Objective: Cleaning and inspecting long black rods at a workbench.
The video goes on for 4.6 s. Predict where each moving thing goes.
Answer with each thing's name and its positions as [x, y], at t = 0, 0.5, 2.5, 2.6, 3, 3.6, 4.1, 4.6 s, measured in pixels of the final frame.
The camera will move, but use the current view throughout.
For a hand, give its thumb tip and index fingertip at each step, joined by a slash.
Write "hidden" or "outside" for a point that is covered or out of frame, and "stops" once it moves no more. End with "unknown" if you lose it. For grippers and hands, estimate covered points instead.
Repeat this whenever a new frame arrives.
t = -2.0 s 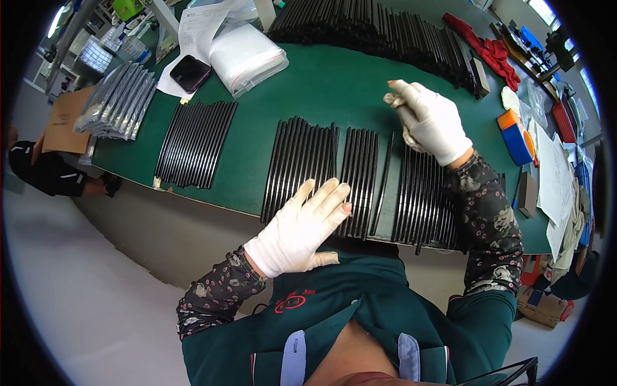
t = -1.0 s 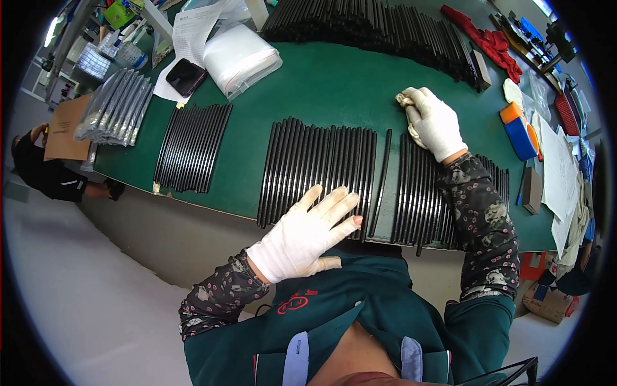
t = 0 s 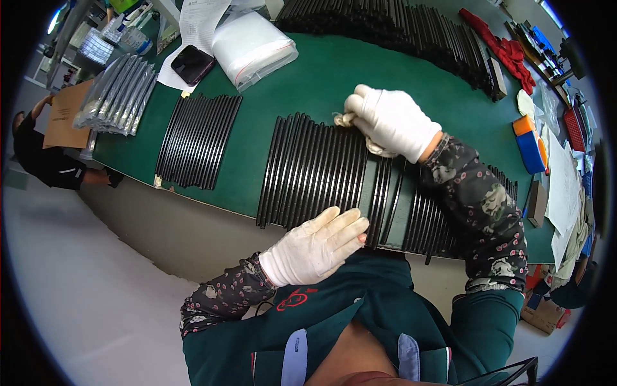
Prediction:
stained beige rag: [355, 125] [308, 230] [371, 116] [353, 138] [420, 98] [431, 160] [363, 242] [395, 120]
large row of black rods: [312, 174] [308, 167] [324, 177] [319, 178] [323, 178] [342, 181] [337, 180] [344, 182]
left hand: [339, 261]/[361, 236] [344, 256]/[357, 238] [359, 270]/[386, 240] [356, 269]/[382, 238] [370, 279]/[396, 241] [385, 282]/[419, 249] stops
right hand: [346, 140]/[345, 132] [306, 191]/[297, 185] [361, 119]/[358, 116] [348, 135]/[349, 126] [415, 81]/[419, 73] [430, 155]/[431, 151] [371, 182]/[371, 174] [385, 132]/[387, 126]

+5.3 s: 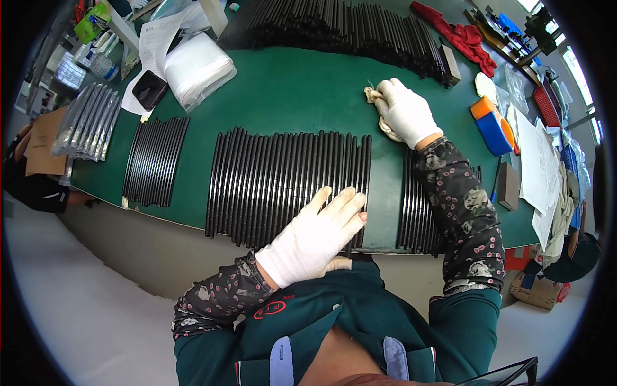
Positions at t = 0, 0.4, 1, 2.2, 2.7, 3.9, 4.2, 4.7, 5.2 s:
stained beige rag: [380, 111] [378, 111] [349, 119] [452, 146] [419, 181] [351, 181] [372, 140] [445, 115] [476, 144]
large row of black rods: [288, 187] [289, 187] [295, 187] [287, 184] [303, 186] [301, 190] [305, 188] [312, 185] [312, 185]
smaller row of black rods: [422, 208] [422, 208] [422, 208] [439, 198] [461, 215] [461, 215] [461, 215] [461, 215] [451, 202]
left hand: [347, 268]/[363, 218] [351, 257]/[367, 216] [361, 276]/[391, 242] [423, 274]/[452, 235] [381, 279]/[412, 242] [376, 284]/[405, 253] unknown
right hand: [375, 101]/[381, 95] [375, 101]/[381, 96] [337, 124]/[343, 118] [447, 134]/[453, 128] [415, 177]/[420, 171] [353, 163]/[358, 157] [366, 146]/[371, 143] [437, 95]/[438, 90] [472, 129]/[474, 124]

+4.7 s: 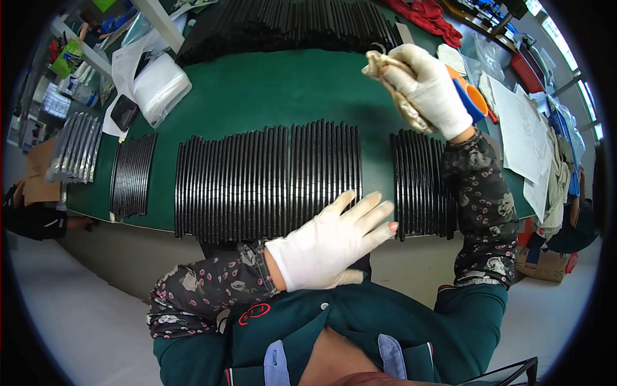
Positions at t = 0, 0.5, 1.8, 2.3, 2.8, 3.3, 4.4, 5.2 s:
stained beige rag: [395, 89] [439, 116] [348, 118] [330, 196] [465, 96] [479, 133] [361, 171] [444, 189]
large row of black rods: [268, 181] [268, 181] [287, 183] [287, 184] [297, 174] [297, 174] [304, 176] [321, 193]
smaller row of black rods: [422, 183] [413, 180] [441, 165] [441, 165] [441, 165] [419, 184] hidden hidden
left hand: [362, 277]/[390, 230] [388, 258]/[412, 215] [366, 274]/[399, 242] [367, 276]/[399, 242] [418, 267]/[455, 228] [397, 257]/[422, 215] [384, 270]/[421, 242] [401, 168]/[416, 148]
right hand: [381, 69]/[384, 65] [431, 99]/[435, 94] [335, 124]/[340, 124] [329, 165]/[333, 159] [457, 75]/[457, 72] [473, 114]/[473, 111] [364, 158]/[370, 154] [447, 194]/[447, 176]

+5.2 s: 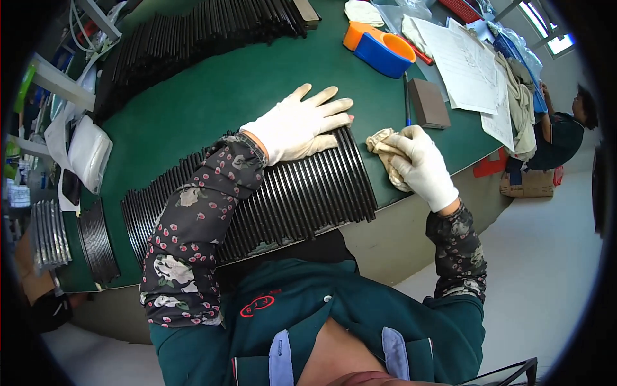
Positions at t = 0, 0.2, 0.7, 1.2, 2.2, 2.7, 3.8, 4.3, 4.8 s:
stained beige rag: [388, 152] [358, 142] [335, 163] [358, 189] [378, 193] [364, 164] [389, 230] [389, 205] [359, 263]
large row of black rods: [262, 198] [269, 200] [268, 200] [271, 207] [275, 214] [282, 213] [291, 212] [283, 212] [272, 207]
left hand: [333, 146]/[345, 119] [344, 140]/[353, 117] [344, 139]/[346, 120] [351, 137]/[350, 121] [360, 161]/[372, 124] [362, 157]/[373, 121] [376, 153]/[382, 119] [375, 145]/[386, 110] [347, 138]/[360, 108]
right hand: [392, 157]/[387, 138] [373, 151]/[364, 135] [355, 174]/[339, 161] [374, 186]/[365, 179] [391, 196]/[382, 185] [381, 186]/[374, 175] [394, 227]/[382, 222] [401, 205]/[399, 196] [367, 259]/[346, 258]

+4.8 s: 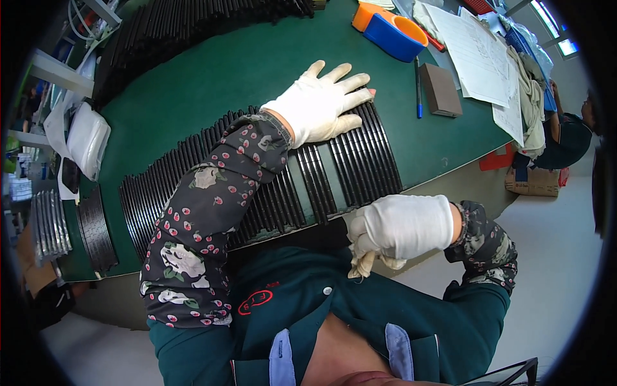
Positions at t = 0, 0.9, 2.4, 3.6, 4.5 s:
stained beige rag: [364, 253] [313, 183] [330, 256] [341, 245] [272, 216]
large row of black rods: [275, 191] hidden [258, 191] [256, 190] [247, 187]
right hand: [373, 249]/[351, 247] [343, 195]/[319, 186] [343, 242]/[320, 243] [361, 247]/[345, 238] [302, 230]/[278, 218]

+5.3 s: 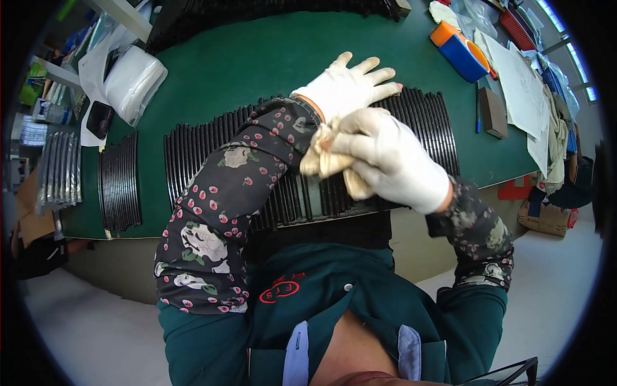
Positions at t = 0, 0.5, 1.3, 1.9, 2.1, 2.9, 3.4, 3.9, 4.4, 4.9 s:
stained beige rag: [330, 158] [329, 218] [382, 244] [352, 152] [301, 179] [304, 152] [400, 120] [405, 128] [339, 200] [318, 271]
large row of black rods: [304, 183] [313, 167] [321, 160] [295, 166] [295, 156] [300, 178] [308, 152] [312, 160] [312, 168] [311, 168]
left hand: [381, 115]/[394, 85] [389, 115]/[397, 84] [384, 113]/[397, 81] [290, 123]/[311, 84] [316, 119]/[331, 82] [306, 121]/[327, 76] [309, 194]/[328, 167] [309, 98]/[318, 95] [346, 126]/[363, 96] [349, 126]/[367, 97]
right hand: [348, 187]/[325, 170] [350, 218]/[335, 206] [400, 233]/[383, 225] [369, 156]/[356, 139] [326, 196]/[308, 183] [321, 151]/[306, 141] [406, 121]/[399, 105] [411, 130]/[404, 112] [362, 210]/[347, 201] [330, 261]/[308, 256]

